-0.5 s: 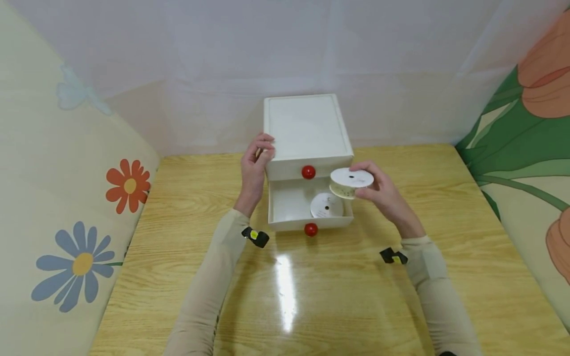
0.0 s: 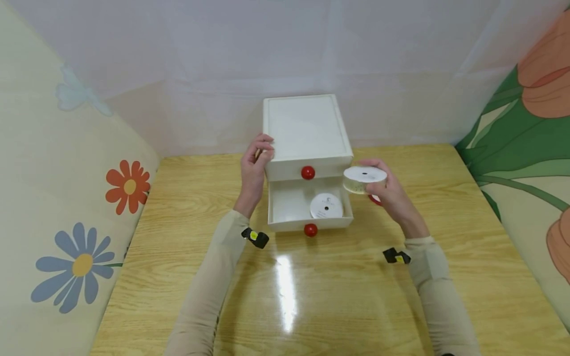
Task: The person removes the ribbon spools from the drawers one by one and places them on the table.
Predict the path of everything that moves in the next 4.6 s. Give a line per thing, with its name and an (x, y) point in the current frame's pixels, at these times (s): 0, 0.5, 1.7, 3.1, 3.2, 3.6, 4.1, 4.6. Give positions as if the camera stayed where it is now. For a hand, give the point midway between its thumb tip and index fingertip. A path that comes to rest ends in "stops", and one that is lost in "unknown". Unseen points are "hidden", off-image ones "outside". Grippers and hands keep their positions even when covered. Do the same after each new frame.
pale yellow ribbon spool: (364, 179) (371, 176) (403, 180) (417, 194) (416, 194) (415, 193) (413, 192) (410, 191)
right hand: (352, 175) (363, 169) (392, 178) (406, 191) (404, 192) (402, 197) (400, 194) (395, 193)

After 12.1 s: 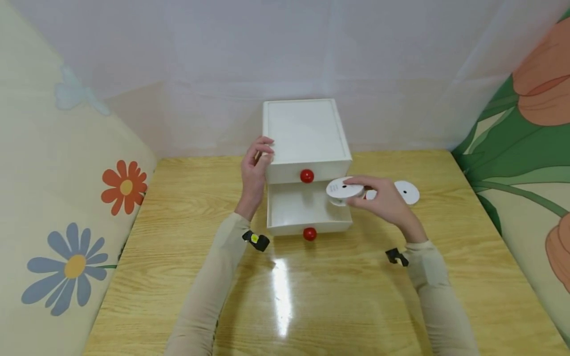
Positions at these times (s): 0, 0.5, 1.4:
white ribbon spool: (345, 191) (356, 188) (370, 191)
right hand: (337, 192) (348, 189) (361, 192)

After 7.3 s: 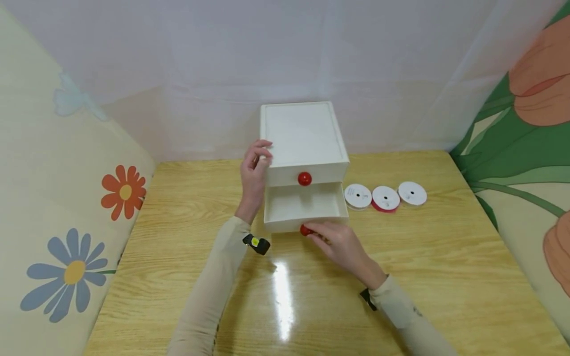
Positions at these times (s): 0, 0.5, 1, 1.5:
right hand: (297, 233) (296, 224) (296, 218) (295, 215)

